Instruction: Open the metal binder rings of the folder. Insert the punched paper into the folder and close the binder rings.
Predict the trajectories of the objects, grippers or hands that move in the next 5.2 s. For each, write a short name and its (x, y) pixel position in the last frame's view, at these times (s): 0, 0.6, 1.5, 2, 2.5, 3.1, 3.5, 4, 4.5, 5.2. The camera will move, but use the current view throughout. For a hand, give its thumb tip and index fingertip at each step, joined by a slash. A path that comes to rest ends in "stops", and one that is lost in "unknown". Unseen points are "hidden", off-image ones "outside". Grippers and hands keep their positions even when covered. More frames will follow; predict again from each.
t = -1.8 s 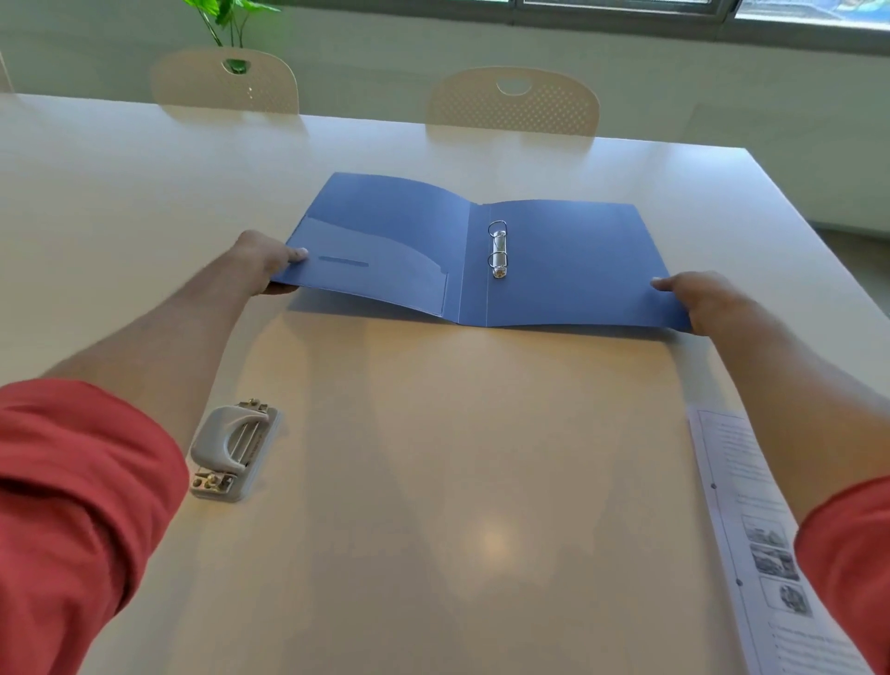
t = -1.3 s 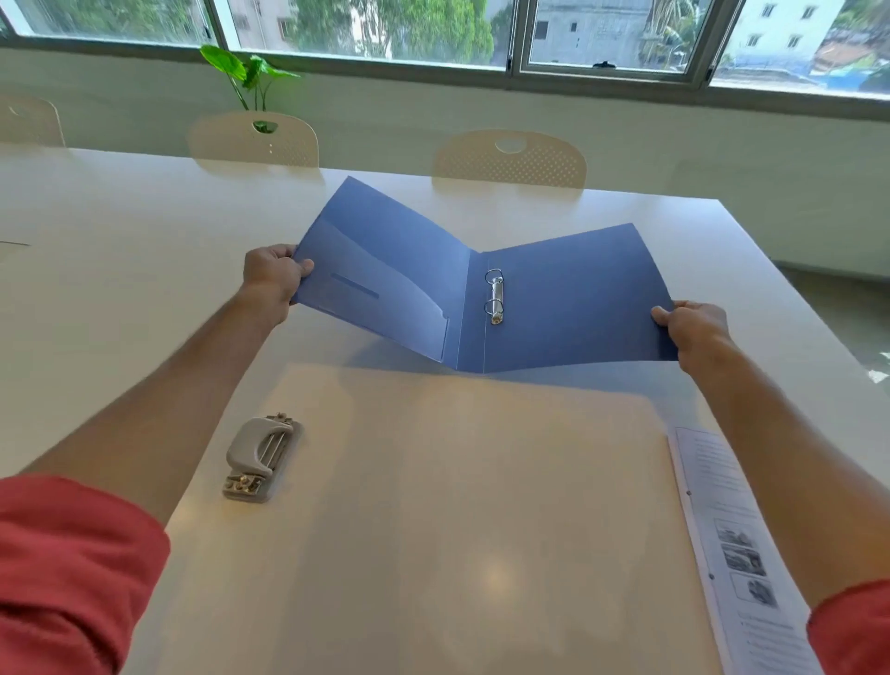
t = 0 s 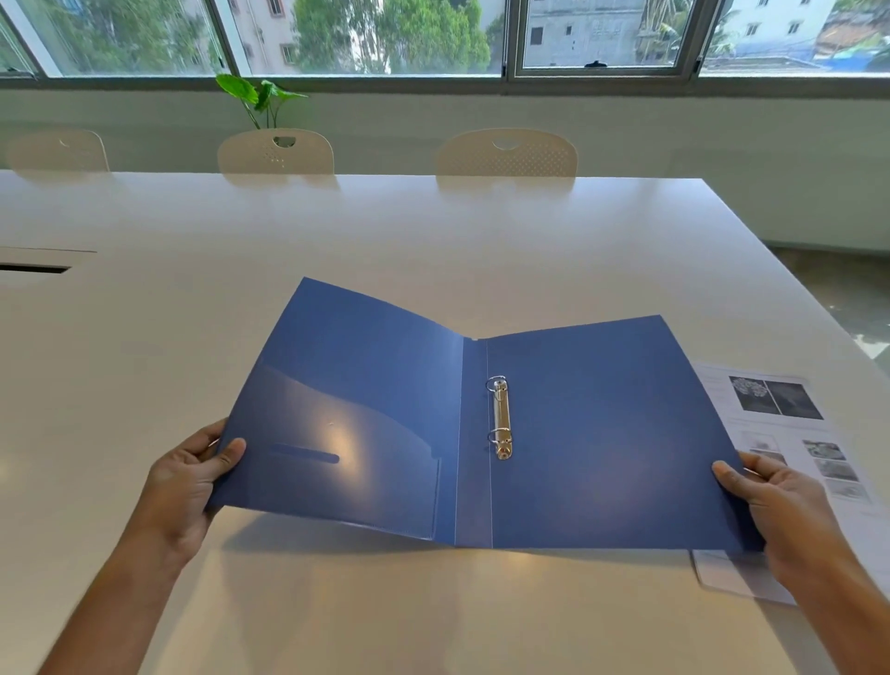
stack of punched printed papers: (776, 469) (776, 469) (776, 469) (776, 469) (776, 469) (776, 469) (776, 469) (776, 469) (776, 469) (751, 501)
left hand: (241, 444)/(245, 419) (294, 408)/(286, 378) (498, 430)/(507, 430) (493, 430)/(505, 431) (492, 430)/(500, 428) (490, 429)/(491, 424) (501, 422)/(504, 409) (640, 389)/(641, 367) (764, 405)/(722, 367) (767, 446)/(715, 376)
right hand: (712, 465)/(709, 458) (691, 442)/(701, 424) (511, 434)/(511, 433) (517, 432)/(518, 438) (520, 432)/(522, 439) (525, 433)/(525, 440) (534, 433)/(535, 408) (727, 423)/(730, 406) (806, 468)/(830, 435) (766, 406)/(810, 369)

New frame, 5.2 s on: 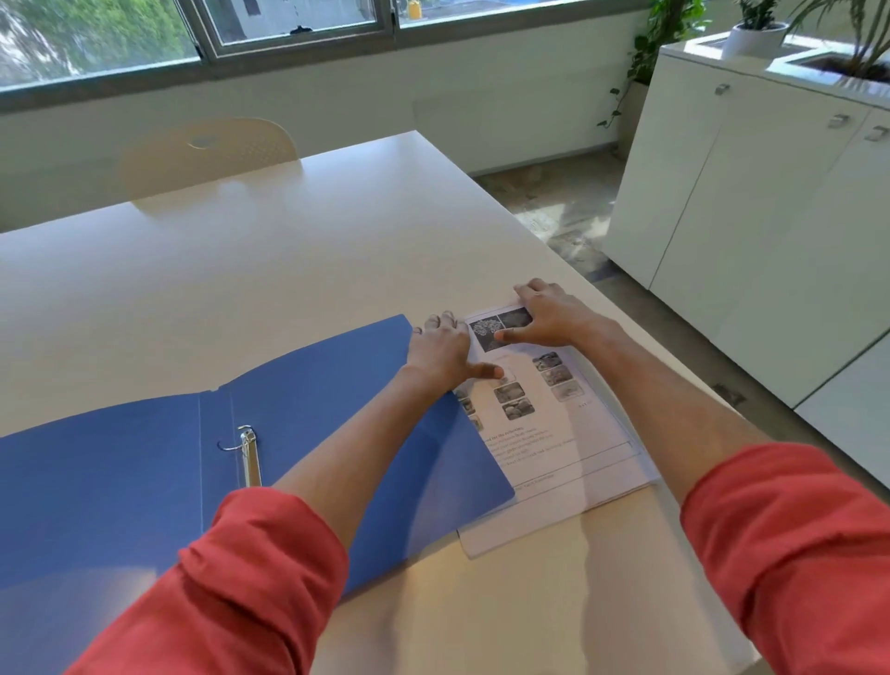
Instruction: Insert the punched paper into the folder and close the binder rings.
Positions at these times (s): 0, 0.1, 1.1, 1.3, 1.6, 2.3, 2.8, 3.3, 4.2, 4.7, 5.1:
stack of punched printed papers: (521, 416) (521, 416) (544, 399) (570, 358) (581, 277) (568, 286) (566, 282) (548, 249) (316, 326) (275, 401) (315, 438)
left hand: (502, 373)/(453, 325) (503, 372)/(453, 324) (506, 338)/(456, 319) (482, 284)/(439, 275) (491, 230)/(506, 243) (496, 262)/(512, 267) (495, 286)/(509, 282) (476, 259)/(485, 261) (213, 343)/(231, 345) (184, 438)/(201, 444) (221, 465)/(232, 474)
right hand: (493, 336)/(519, 286) (495, 338)/(518, 285) (569, 334)/(562, 327) (604, 287)/(598, 280) (650, 216)/(647, 205) (619, 275)/(620, 253) (597, 313)/(601, 287) (604, 248)/(606, 233) (376, 300)/(377, 295) (330, 362)/(324, 354) (358, 380)/(357, 377)

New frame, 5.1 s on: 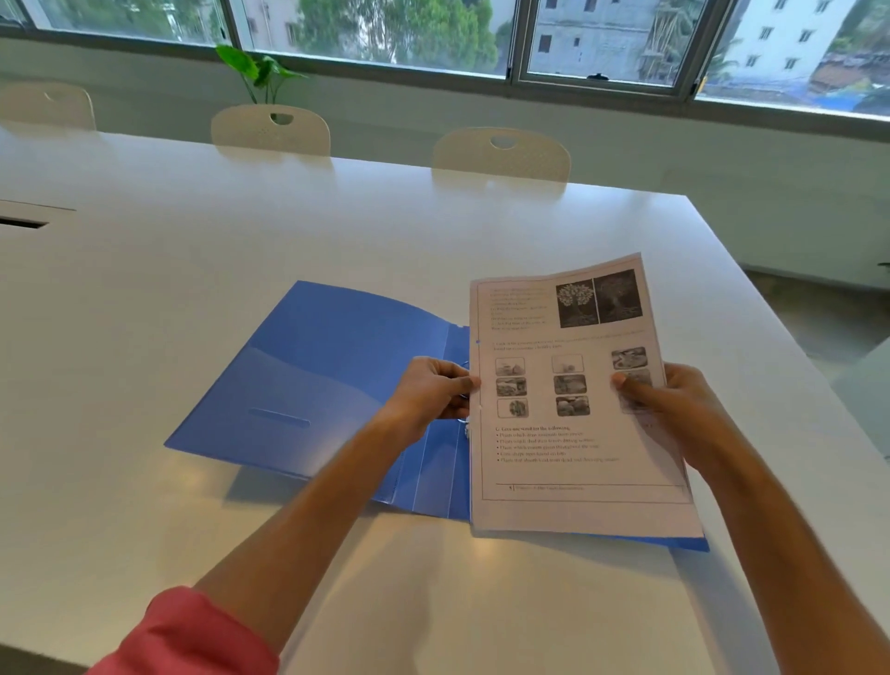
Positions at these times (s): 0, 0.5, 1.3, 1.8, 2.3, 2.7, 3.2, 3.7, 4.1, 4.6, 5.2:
stack of punched printed papers: (570, 398) (583, 399) (628, 338) (624, 350) (598, 367) (572, 385) (555, 373) (554, 370) (555, 370) (558, 377) (561, 378)
left hand: (475, 380)/(476, 390) (490, 370)/(494, 372) (538, 333)/(551, 335) (506, 359)/(517, 358) (482, 383)/(485, 374) (474, 412)/(479, 403) (466, 401)/(467, 407) (471, 403)/(467, 403) (473, 408)/(470, 407) (474, 411)/(477, 409) (477, 407)/(480, 411)
right hand: (617, 375)/(611, 373) (633, 379)/(625, 374) (674, 368)/(677, 348) (675, 352)/(677, 344) (649, 357)/(648, 356) (617, 362)/(613, 367) (594, 348)/(592, 349) (589, 343)/(592, 342) (587, 347)/(593, 345) (598, 357)/(597, 361) (599, 354)/(600, 356)

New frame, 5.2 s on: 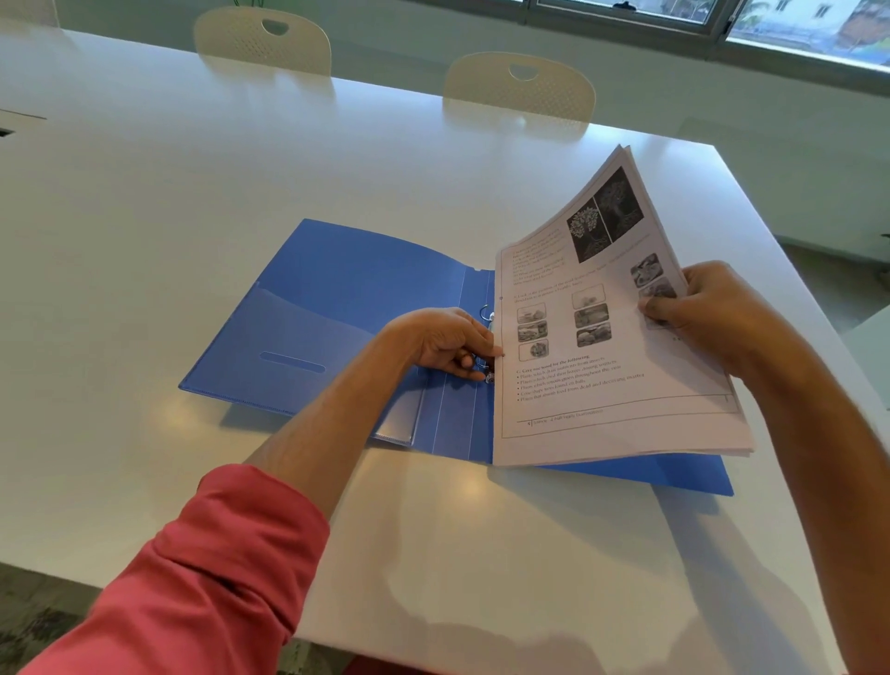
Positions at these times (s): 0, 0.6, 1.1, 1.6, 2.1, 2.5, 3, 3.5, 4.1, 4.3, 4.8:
stack of punched printed papers: (592, 326) (602, 332) (602, 331) (599, 332) (603, 338) (599, 369) (590, 380) stops
left hand: (498, 353)/(501, 357) (500, 326)/(494, 335) (502, 293)/(498, 304) (503, 302)/(505, 307) (507, 302)/(504, 307) (508, 295)/(506, 307) (508, 326)/(508, 302) (513, 349)/(510, 321) (512, 345)/(507, 316) (512, 335)/(506, 312) (493, 325)/(489, 318)
right hand: (637, 301)/(638, 304) (646, 315)/(646, 316) (646, 309)/(647, 310) (645, 312)/(642, 310) (649, 319)/(647, 317) (645, 349)/(642, 349) (632, 368)/(632, 366) (644, 374)/(659, 366) (609, 378)/(644, 351) (595, 386)/(621, 361) (593, 376)/(616, 347)

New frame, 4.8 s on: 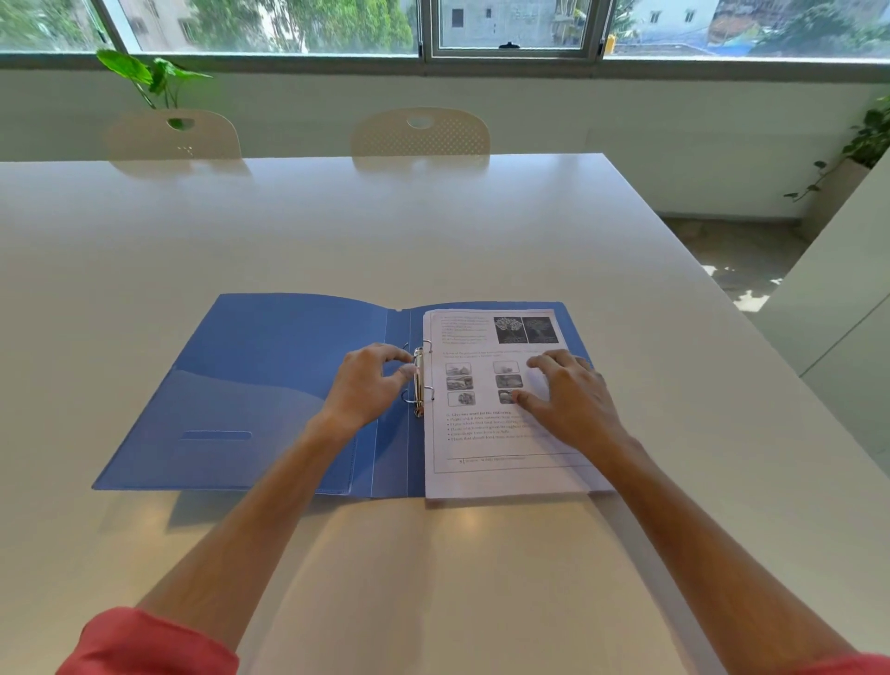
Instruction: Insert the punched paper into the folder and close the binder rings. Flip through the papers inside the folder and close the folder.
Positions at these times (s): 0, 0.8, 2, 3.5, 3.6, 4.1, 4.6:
left hand: (410, 363)/(408, 356) (399, 392)/(405, 386) (414, 386)/(418, 392) (432, 433)/(426, 426) (433, 433)/(427, 426) (434, 428)/(433, 419) (499, 443)/(493, 396)
right hand: (512, 390)/(530, 358) (442, 386)/(433, 382) (439, 391)/(429, 401) (512, 483)/(585, 441) (513, 483)/(584, 439) (511, 468)/(593, 427) (516, 476)/(605, 449)

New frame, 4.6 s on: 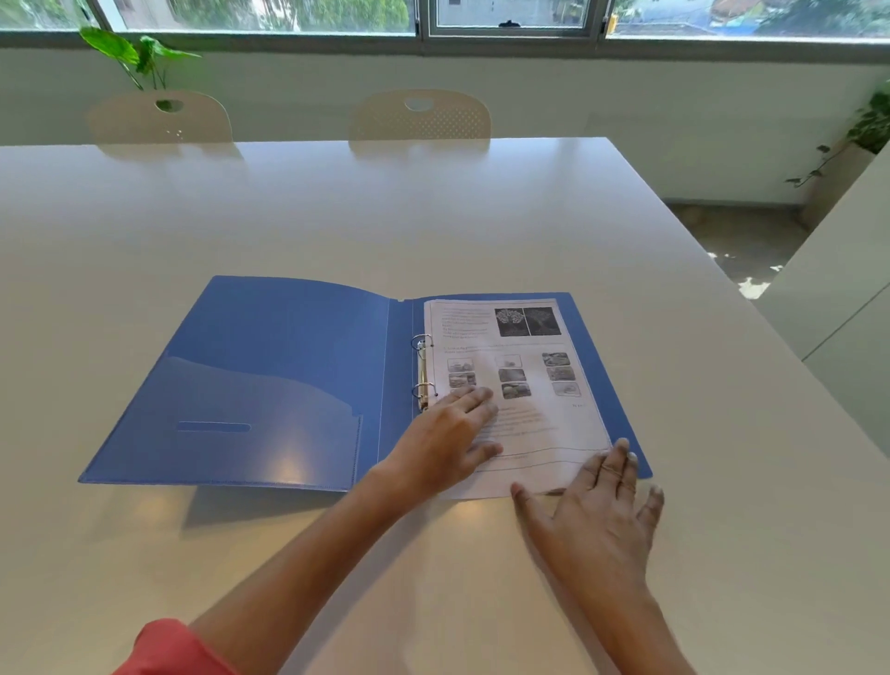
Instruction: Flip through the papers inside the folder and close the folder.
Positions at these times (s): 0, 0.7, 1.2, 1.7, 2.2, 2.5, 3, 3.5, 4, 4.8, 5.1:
stack of punched printed papers: (517, 391) (483, 388) (459, 394) (459, 393) (455, 391) (453, 384) (449, 378) (447, 379) (438, 384) (445, 388) (452, 381)
left hand: (503, 440)/(497, 391) (370, 327)/(370, 321) (309, 333)/(293, 308) (297, 322)/(288, 292) (317, 312)/(321, 311) (318, 296)/(322, 292) (349, 256)/(351, 280) (362, 282)/(359, 296) (292, 308)/(294, 316) (304, 309)/(293, 267) (306, 256)/(321, 297)
right hand: (521, 474)/(611, 445) (416, 498)/(412, 417) (530, 468)/(595, 430) (529, 466)/(613, 434) (505, 454)/(553, 400) (577, 380)/(590, 365) (445, 355)/(465, 367) (373, 366)/(414, 390) (564, 372)/(562, 404) (487, 345)/(493, 379) (357, 359)/(351, 362)

